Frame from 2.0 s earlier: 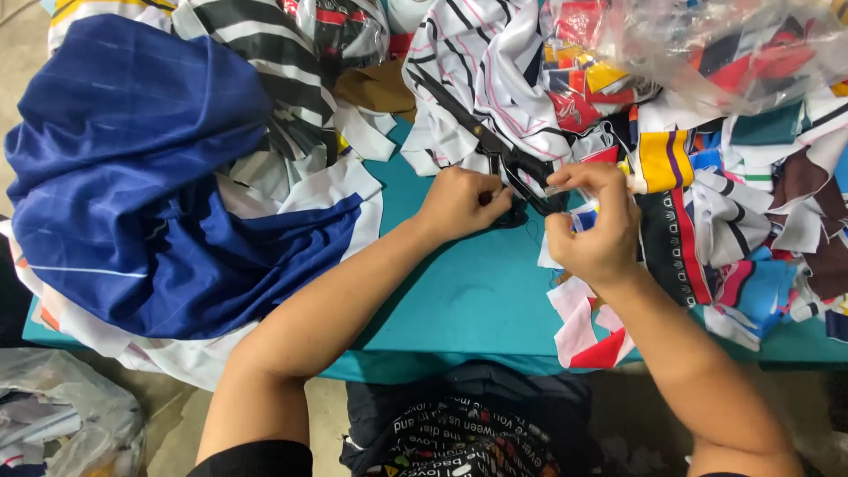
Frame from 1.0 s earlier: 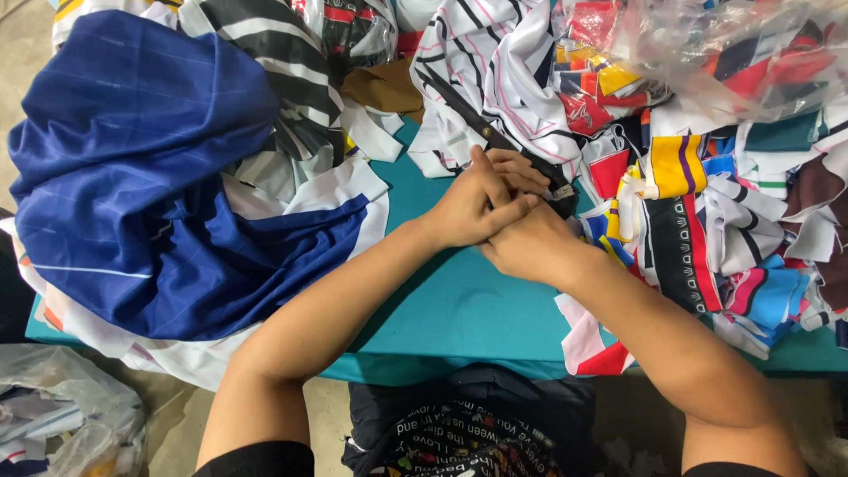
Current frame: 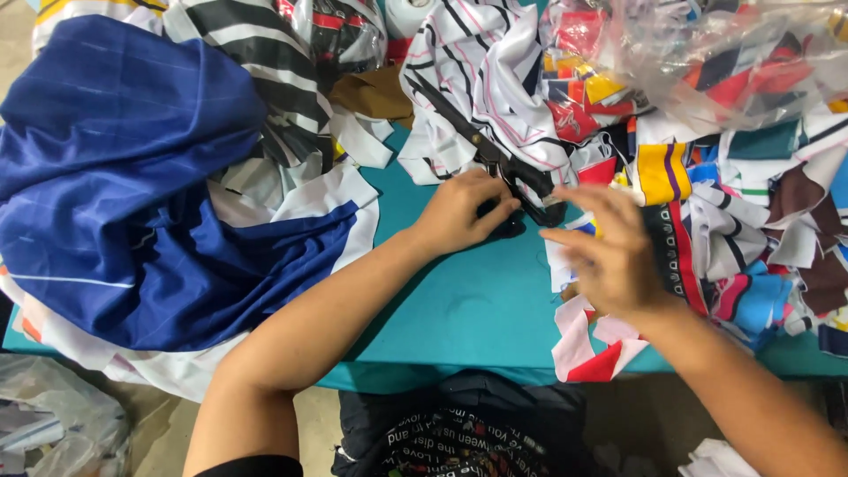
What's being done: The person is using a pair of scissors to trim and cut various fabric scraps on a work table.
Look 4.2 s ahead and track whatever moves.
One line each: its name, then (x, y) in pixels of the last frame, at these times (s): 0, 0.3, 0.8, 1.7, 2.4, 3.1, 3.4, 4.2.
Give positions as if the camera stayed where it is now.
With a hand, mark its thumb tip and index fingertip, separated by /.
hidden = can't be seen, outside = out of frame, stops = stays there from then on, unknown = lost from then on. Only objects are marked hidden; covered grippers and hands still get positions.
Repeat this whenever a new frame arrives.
black tailor scissors: (484, 143) (484, 143) (484, 143) (484, 143) (484, 143) (480, 143) (477, 141) (498, 184)
pale pink and red fabric scrap: (591, 347) (591, 347) (587, 252) (527, 186) (513, 243) (712, 184) stops
left hand: (515, 203)/(503, 209) (562, 263)/(551, 261) (541, 237)/(554, 227) (456, 131)/(459, 138) (497, 197)/(517, 200) (450, 174)/(453, 140) (450, 171)/(452, 162) (471, 153)/(478, 173)
right hand: (563, 242)/(542, 231) (608, 205)/(581, 171) (581, 203)/(580, 207) (601, 242)/(586, 214) (522, 249)/(522, 243) (521, 194)/(520, 165) (511, 209)/(520, 171) (530, 231)/(520, 191)

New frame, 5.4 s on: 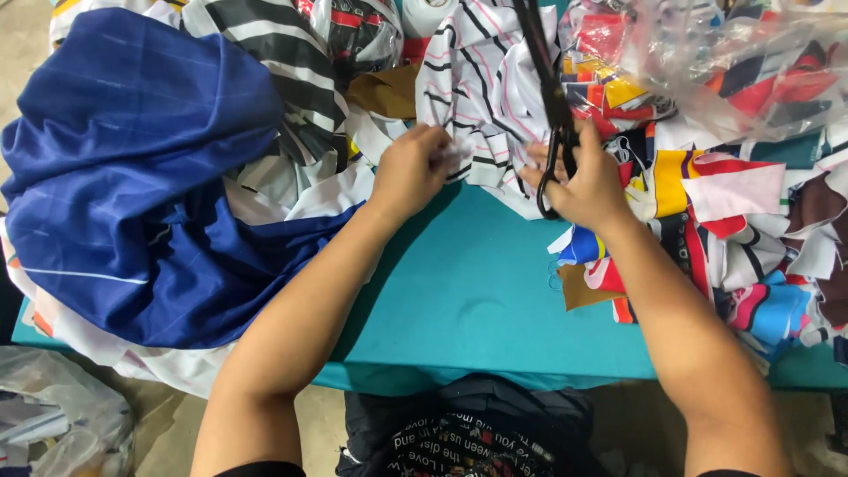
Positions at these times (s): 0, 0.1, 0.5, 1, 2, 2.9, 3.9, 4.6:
black tailor scissors: (555, 103) (546, 111) (589, 99) (607, 99) (615, 97) (586, 110) (555, 118) (590, 92)
white fabric with black and pink stripes: (488, 95) (485, 97) (483, 108) (485, 104) (487, 104) (485, 124) (491, 136) (498, 112)
left hand: (449, 164)/(448, 148) (421, 133)/(423, 119) (488, 205)/(480, 169) (487, 207)/(482, 188) (477, 160)/(458, 183) (520, 268)/(527, 255) (448, 143)/(439, 143) (402, 121)/(399, 88)
right hand: (520, 175)/(556, 132) (519, 184)/(550, 140) (532, 171)/(579, 128) (538, 162)/(589, 122) (549, 149)/(592, 116) (525, 167)/(566, 127) (519, 178)/(553, 140) (601, 149)/(617, 112)

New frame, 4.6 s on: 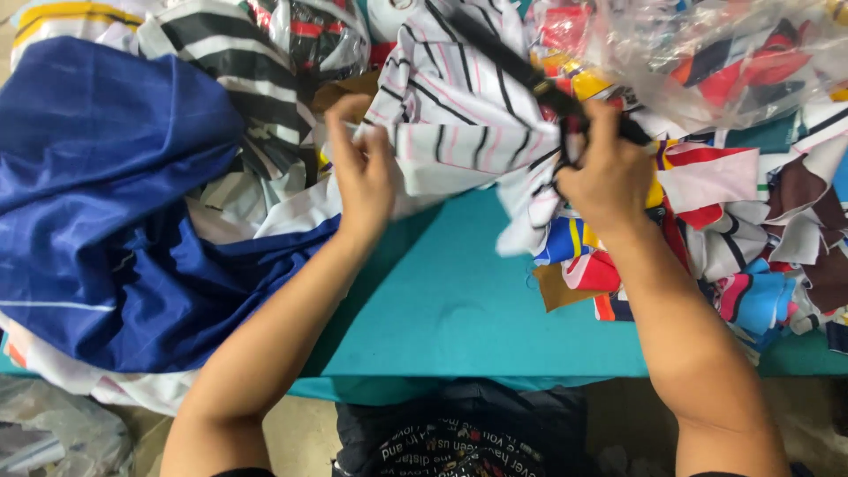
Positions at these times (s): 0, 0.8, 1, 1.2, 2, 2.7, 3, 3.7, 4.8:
black tailor scissors: (547, 93) (541, 119) (537, 97) (534, 96) (509, 112) (533, 98) (544, 96) (523, 108) (465, 189)
white fabric with black and pink stripes: (461, 117) (459, 109) (453, 114) (453, 115) (460, 108) (457, 107) (458, 108) (453, 107) (481, 110)
left hand: (372, 130)/(364, 98) (446, 187)/(476, 172) (449, 192)/(480, 178) (460, 202)/(483, 175) (457, 175)/(453, 112) (444, 173)/(472, 165) (454, 184)/(479, 172) (461, 172)/(474, 150) (393, 106)/(390, 73)
right hand: (578, 145)/(590, 107) (504, 172)/(542, 134) (509, 156)/(546, 118) (511, 155)/(545, 115) (496, 171)/(521, 133) (515, 158)/(545, 122) (515, 155)/(550, 122) (499, 193)/(527, 139) (546, 242)/(478, 240)

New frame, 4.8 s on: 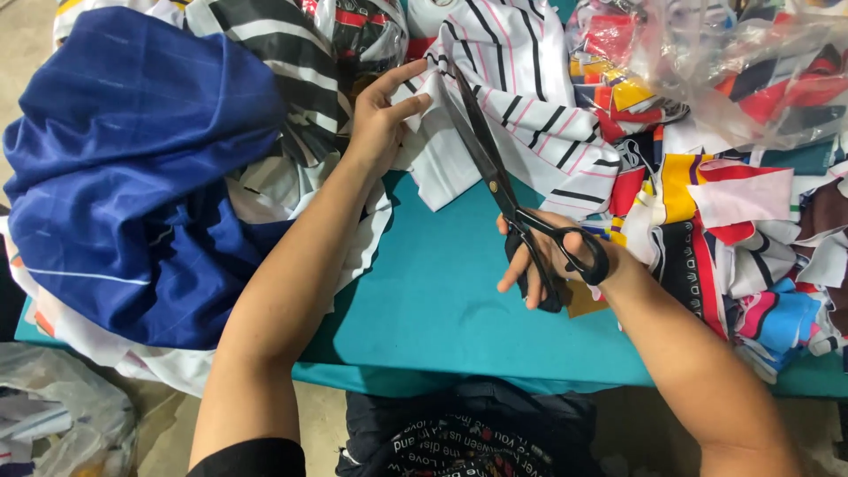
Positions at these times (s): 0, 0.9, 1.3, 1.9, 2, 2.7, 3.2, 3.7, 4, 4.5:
black tailor scissors: (497, 186) (463, 202) (459, 205) (469, 181) (467, 170) (473, 168) (469, 181) (466, 188) stops
left hand: (428, 99)/(427, 66) (441, 134)/(448, 73) (440, 138)/(454, 77) (436, 117)/(438, 69) (431, 113)/(429, 62) (432, 118)/(420, 57) (438, 129)/(436, 66) stops
right hand: (577, 242)/(504, 237) (504, 268)/(455, 252) (499, 277)/(454, 255) (534, 231)/(456, 217) (540, 207)/(455, 199) (531, 212)/(470, 206) (504, 242)/(463, 220) (498, 247)/(461, 226) (492, 250)/(462, 226) (490, 252)/(457, 223)

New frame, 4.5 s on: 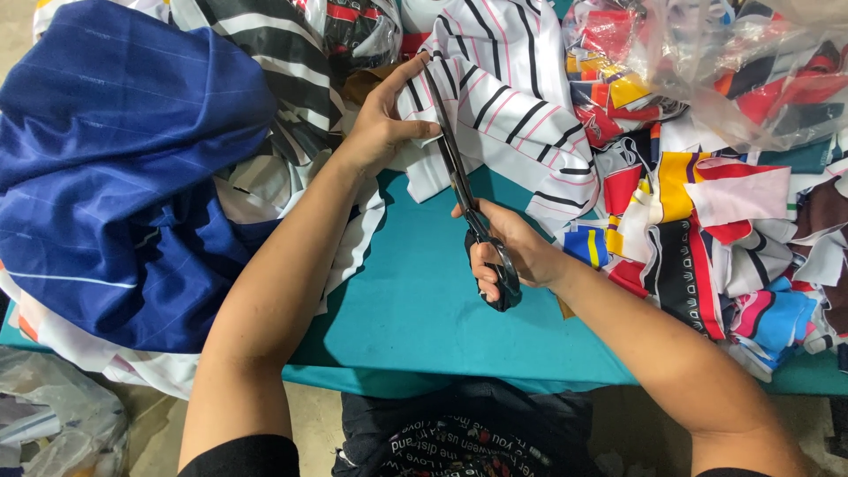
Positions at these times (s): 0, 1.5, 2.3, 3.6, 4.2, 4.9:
left hand: (436, 127)/(427, 56) (426, 110)/(425, 60) (438, 124)/(429, 57) (436, 130)/(431, 57) (441, 133)/(430, 56) (432, 99)/(433, 51)

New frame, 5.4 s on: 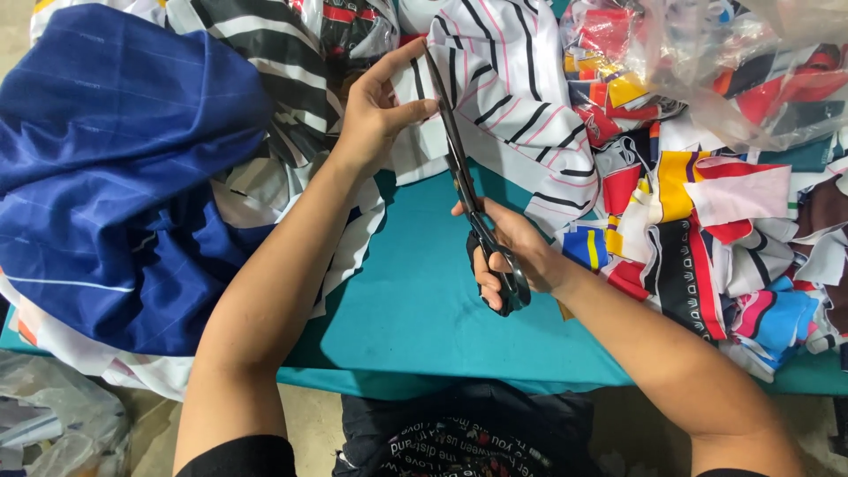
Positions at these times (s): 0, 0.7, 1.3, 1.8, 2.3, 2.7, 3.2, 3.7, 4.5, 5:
left hand: (435, 103)/(425, 44) (445, 131)/(429, 46) (447, 131)/(432, 48) (446, 132)/(431, 48) (446, 131)/(428, 46) (447, 133)/(428, 45) (423, 86)/(415, 39) (431, 108)/(423, 45) (439, 126)/(428, 45) (437, 125)/(427, 43)
right hand: (497, 261)/(454, 218) (498, 260)/(458, 222) (493, 262)/(457, 220) (491, 261)/(457, 220) (491, 262)/(457, 219) (479, 261)/(454, 218) stops

